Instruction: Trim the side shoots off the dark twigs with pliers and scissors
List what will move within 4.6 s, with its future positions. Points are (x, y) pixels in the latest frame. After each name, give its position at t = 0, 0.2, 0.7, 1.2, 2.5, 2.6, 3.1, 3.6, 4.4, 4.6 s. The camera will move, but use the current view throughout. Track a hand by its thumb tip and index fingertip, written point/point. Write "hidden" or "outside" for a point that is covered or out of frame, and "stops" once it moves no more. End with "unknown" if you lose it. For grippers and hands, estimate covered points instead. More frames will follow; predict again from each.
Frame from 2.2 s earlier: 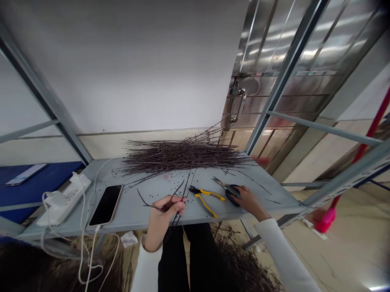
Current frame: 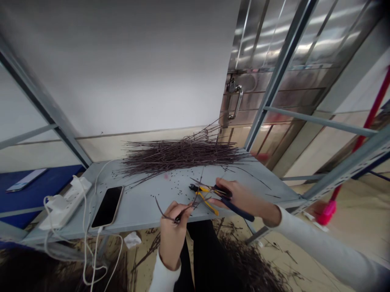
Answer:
yellow-handled cutting pliers: (204, 193) (204, 193) (204, 193) (204, 193) (209, 184) (211, 186) (213, 189) (209, 186) (208, 196) (210, 202)
black-handled scissors: (224, 199) (228, 200) (230, 201) (242, 197) (236, 190) stops
small bunch of dark twigs: (178, 217) (176, 217) (178, 217) (168, 214) (170, 213) (170, 213) (171, 214) (173, 217) (165, 215) (173, 215)
left hand: (190, 208)/(195, 213) (188, 207)/(191, 210) (191, 208)/(193, 213) (180, 204)/(181, 206) (181, 204)/(182, 206) (181, 203)/(182, 205) (182, 204)/(183, 206) (186, 205)/(187, 209) (178, 205)/(178, 206) (184, 206)/(185, 209)
right hand: (211, 200)/(222, 194) (215, 200)/(230, 196) (215, 202)/(229, 197) (238, 199)/(242, 194) (213, 195)/(207, 185) (215, 198)/(208, 186) (218, 201)/(210, 189) (211, 195)/(215, 190) (208, 204)/(213, 201) (211, 210)/(208, 208)

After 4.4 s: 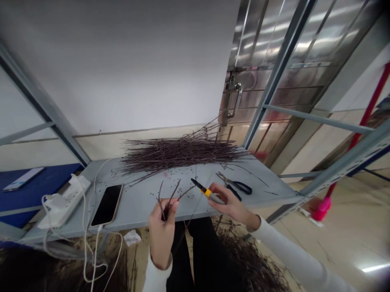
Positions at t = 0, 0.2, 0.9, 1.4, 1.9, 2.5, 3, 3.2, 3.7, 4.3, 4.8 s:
yellow-handled cutting pliers: (208, 193) (211, 199) (212, 187) (217, 201) (216, 187) (213, 191) (214, 201) (216, 203) (220, 215) (299, 230) (200, 192)
small bunch of dark twigs: (166, 213) (173, 212) (181, 216) (176, 214) (179, 216) (182, 216) (174, 220) (178, 223) (188, 233) (159, 232) (162, 215)
left hand: (178, 202)/(178, 204) (185, 203)/(185, 206) (188, 206)/(189, 210) (186, 204)/(189, 208) (189, 206)/(190, 211) (192, 205)/(194, 212) (186, 210)/(189, 214) (188, 212)/(192, 215) (195, 226)/(198, 232) (172, 221)/(170, 219) (171, 205)/(171, 204)
right hand: (208, 201)/(213, 198) (212, 207)/(208, 205) (212, 196)/(213, 193) (223, 211)/(219, 221) (216, 196)/(219, 185) (206, 195)/(207, 191) (210, 210)/(206, 196) (211, 209)/(209, 200) (213, 206)/(212, 208) (271, 207)/(268, 211) (198, 200)/(202, 192)

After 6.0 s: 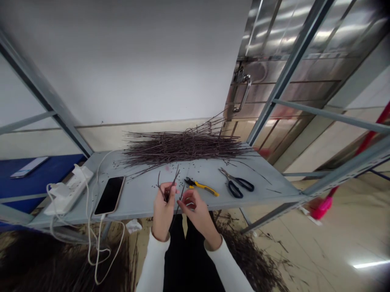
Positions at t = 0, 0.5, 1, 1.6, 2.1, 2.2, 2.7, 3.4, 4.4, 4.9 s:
black-handled scissors: (236, 183) (236, 183) (236, 183) (236, 183) (236, 183) (236, 181) (234, 182) (215, 199) (209, 200) (219, 202)
small bunch of dark twigs: (167, 195) (165, 195) (159, 194) (168, 196) (171, 192) (169, 192) (165, 192) (158, 195) (169, 197) (189, 205)
left hand: (175, 187)/(174, 186) (175, 186)/(174, 187) (167, 183)/(168, 194) (176, 200)/(177, 183) (182, 193)/(180, 192) (180, 193)/(179, 191) (175, 189)/(176, 184) (170, 190)/(170, 189) (180, 194)/(180, 193) (183, 204)/(194, 197)
right hand: (180, 201)/(186, 199) (180, 198)/(185, 193) (183, 215)/(176, 211) (185, 194)/(182, 198) (211, 179)/(206, 178) (224, 180)/(222, 178) (234, 186)/(239, 182) (205, 199)/(209, 196) (203, 196)/(213, 195) (203, 201)/(214, 202)

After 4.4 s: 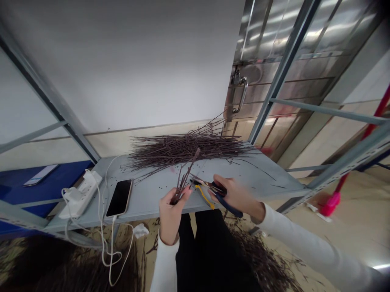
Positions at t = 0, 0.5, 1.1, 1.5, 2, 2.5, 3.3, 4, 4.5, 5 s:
yellow-handled cutting pliers: (202, 189) (202, 189) (202, 189) (202, 189) (202, 189) (202, 189) (203, 185) (211, 184) (213, 189) (212, 190)
black-handled scissors: (216, 195) (226, 196) (224, 190) (220, 191) (223, 194) (240, 192) (246, 179) stops
small bunch of dark twigs: (179, 194) (197, 201) (192, 199) (183, 198) (189, 200) (168, 197) (171, 197) (173, 195) (175, 195) (181, 197)
left hand: (189, 190)/(189, 190) (192, 201)/(202, 193) (195, 196)/(199, 195) (193, 194)/(193, 192) (197, 197)/(199, 198) (178, 191)/(176, 190) (183, 190)/(182, 189) (184, 190)/(184, 190) (188, 190)/(187, 189) (193, 194)/(192, 193)
right hand: (211, 192)/(220, 190) (211, 196)/(222, 197) (214, 194)/(225, 188) (207, 196)/(219, 187) (210, 197)/(219, 192) (231, 194)/(239, 189) (207, 203)/(207, 185) (214, 195)/(211, 186) (217, 202)/(210, 190) (214, 200)/(210, 193)

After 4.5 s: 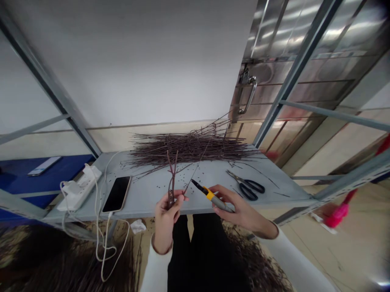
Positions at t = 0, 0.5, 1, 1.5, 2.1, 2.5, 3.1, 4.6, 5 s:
yellow-handled cutting pliers: (210, 195) (209, 196) (204, 190) (203, 197) (211, 209) (206, 204) (210, 198) hidden (312, 221)
small bunch of dark twigs: (171, 198) (176, 200) (180, 201) (180, 200) (180, 199) (182, 200) (181, 200) (173, 197) (173, 196)
left hand: (184, 194)/(183, 192) (189, 198)/(188, 197) (192, 195)/(191, 199) unknown
right hand: (214, 208)/(208, 194) (211, 206)/(208, 197) (205, 195)/(207, 185) (203, 205)/(203, 200) (218, 214)/(211, 224) (205, 212)/(201, 209) (211, 207)/(209, 194) unknown

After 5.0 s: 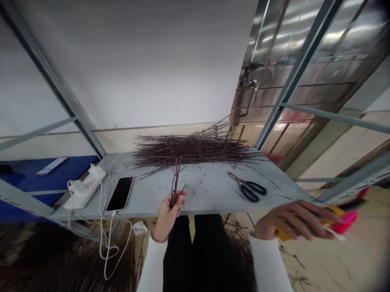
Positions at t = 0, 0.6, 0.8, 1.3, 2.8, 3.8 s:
yellow-handled cutting pliers: (311, 221) (206, 187) (204, 183) stops
small bunch of dark twigs: (174, 195) (167, 193) (166, 188) (169, 164) (193, 187) (187, 210)
left hand: (184, 194)/(187, 195) (178, 188)/(184, 193) (178, 182)/(186, 187) (182, 154)/(190, 158) (178, 220)/(180, 218) (175, 240)/(176, 242)
right hand: (306, 213)/(263, 188) (207, 196)/(210, 186) (205, 191)/(207, 182) (191, 196)/(183, 193) (190, 187)/(194, 178) (187, 218)/(192, 218)

